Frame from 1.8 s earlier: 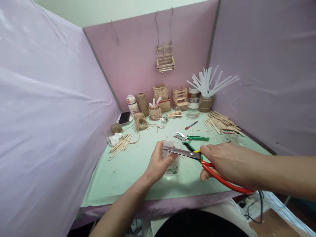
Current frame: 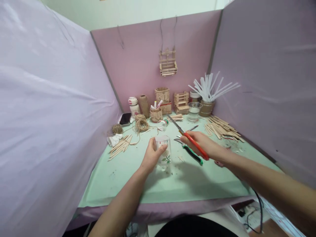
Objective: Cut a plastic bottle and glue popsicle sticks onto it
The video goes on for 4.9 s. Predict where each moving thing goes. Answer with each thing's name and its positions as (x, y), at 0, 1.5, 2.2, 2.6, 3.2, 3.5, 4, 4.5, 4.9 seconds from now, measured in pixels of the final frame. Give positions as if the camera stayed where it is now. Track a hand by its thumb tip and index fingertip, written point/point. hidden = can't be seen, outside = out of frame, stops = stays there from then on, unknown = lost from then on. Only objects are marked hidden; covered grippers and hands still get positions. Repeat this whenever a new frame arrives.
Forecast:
clear plastic bottle base: (163, 152) (157, 151) (157, 148) (156, 146) (143, 139) (150, 144) (153, 145) (156, 142) (152, 137)
red and yellow scissors: (186, 135) hidden (188, 142) (186, 139) (183, 122) (176, 127) stops
cut-off plastic bottle top: (164, 123) (164, 123) (164, 123) (164, 123) (164, 123) (164, 123) (161, 125) (266, 235) hidden
left hand: (166, 143)/(161, 138) (159, 146)/(157, 139) (163, 148)/(154, 136) (165, 149)/(153, 137) (150, 140)/(143, 130) (156, 146)/(148, 134) (159, 150)/(152, 136) (162, 145)/(155, 133) (158, 139)/(151, 131)

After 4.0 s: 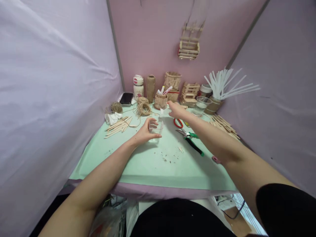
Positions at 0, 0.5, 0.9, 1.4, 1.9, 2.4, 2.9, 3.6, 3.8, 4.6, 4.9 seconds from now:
clear plastic bottle base: (156, 131) (159, 128) (156, 123) (154, 125) (157, 129) (167, 126) (166, 131) (165, 131) (167, 131) stops
cut-off plastic bottle top: (165, 113) (245, 223) hidden hidden hidden hidden hidden hidden hidden hidden hidden
left hand: (162, 137)/(156, 121) (166, 133)/(160, 119) (162, 126)/(155, 116) (160, 124)/(153, 117) (163, 128)/(157, 118) (173, 134)/(165, 120) (171, 138)/(168, 126) (170, 138)/(166, 126) (172, 137)/(167, 126) (168, 145)/(167, 124) (169, 143)/(167, 125)
right hand: (171, 113)/(168, 105) (256, 218)/(237, 194) (155, 174)/(148, 157) (159, 163)/(164, 143) (227, 195)/(214, 191) (191, 146)/(188, 154) (193, 101)/(195, 105) (216, 126)/(218, 128) (217, 129)/(218, 130) (174, 135)/(172, 137) (171, 136)/(170, 139)

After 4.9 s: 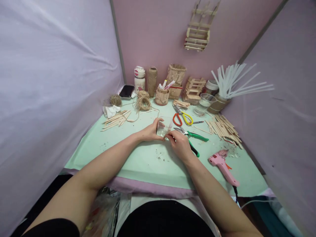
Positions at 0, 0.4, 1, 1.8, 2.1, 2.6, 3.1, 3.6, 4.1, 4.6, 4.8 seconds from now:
wooden popsicle stick: (167, 132) (168, 130) (169, 131) (178, 128) (184, 127) (180, 127) (167, 126) (179, 129) (169, 132) (165, 136) (165, 135)
right hand: (167, 135)/(166, 138) (168, 134)/(168, 139) (169, 130)/(168, 121) (175, 126)/(177, 120) (182, 127)/(183, 125) (176, 130)/(176, 126) (162, 130)/(162, 128) (188, 122)/(185, 124) (174, 129)/(172, 127) (169, 131)/(166, 131) (169, 130)/(167, 130)

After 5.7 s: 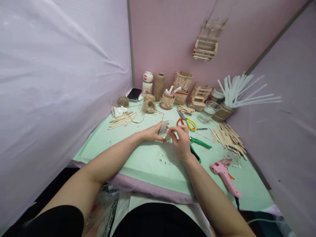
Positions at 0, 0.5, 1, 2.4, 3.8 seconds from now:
clear plastic bottle base: (165, 130) (166, 127) (167, 126) (172, 126) (171, 127)
wooden popsicle stick: (167, 135) (166, 132) (168, 132) (167, 128) (165, 128)
left hand: (166, 142)/(170, 124) (166, 139)/(168, 126) (168, 139)/(167, 126) (171, 135)/(169, 121) (163, 131)/(166, 126)

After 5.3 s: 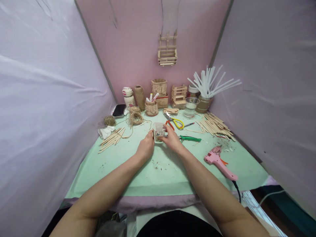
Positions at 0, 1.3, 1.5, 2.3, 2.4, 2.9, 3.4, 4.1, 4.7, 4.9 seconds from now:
right hand: (158, 137)/(160, 125) (158, 136)/(160, 125) (158, 136)/(160, 125) (157, 136)/(162, 122) (158, 136)/(163, 122) (158, 136)/(162, 123) (158, 136)/(162, 123) (157, 137)/(162, 122) (153, 127)/(147, 126) (152, 128)/(147, 129)

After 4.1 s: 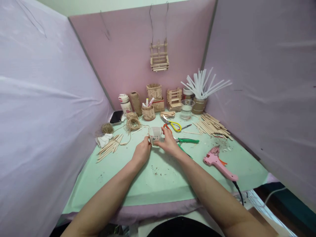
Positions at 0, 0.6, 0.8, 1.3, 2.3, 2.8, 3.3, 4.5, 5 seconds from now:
wooden popsicle stick: (150, 139) (150, 139) (150, 140) (150, 140) (138, 140) (141, 148) (142, 152) stops
pink hot glue gun: (219, 163) (219, 163) (219, 163) (219, 163) (217, 160) (187, 158) (166, 160) stops
left hand: (150, 144)/(151, 140) (149, 144)/(151, 141) (149, 145)/(150, 140) (149, 137)/(148, 136) (133, 133)/(133, 133) (138, 141)/(138, 140) (139, 144)/(141, 143) stops
right hand: (155, 141)/(159, 126) (150, 132)/(144, 131) (149, 133)/(145, 134) (149, 135)/(145, 135) (213, 163)/(221, 166) (188, 166)/(181, 163) (167, 168)/(162, 164) (165, 168)/(160, 160) (165, 170)/(161, 163)

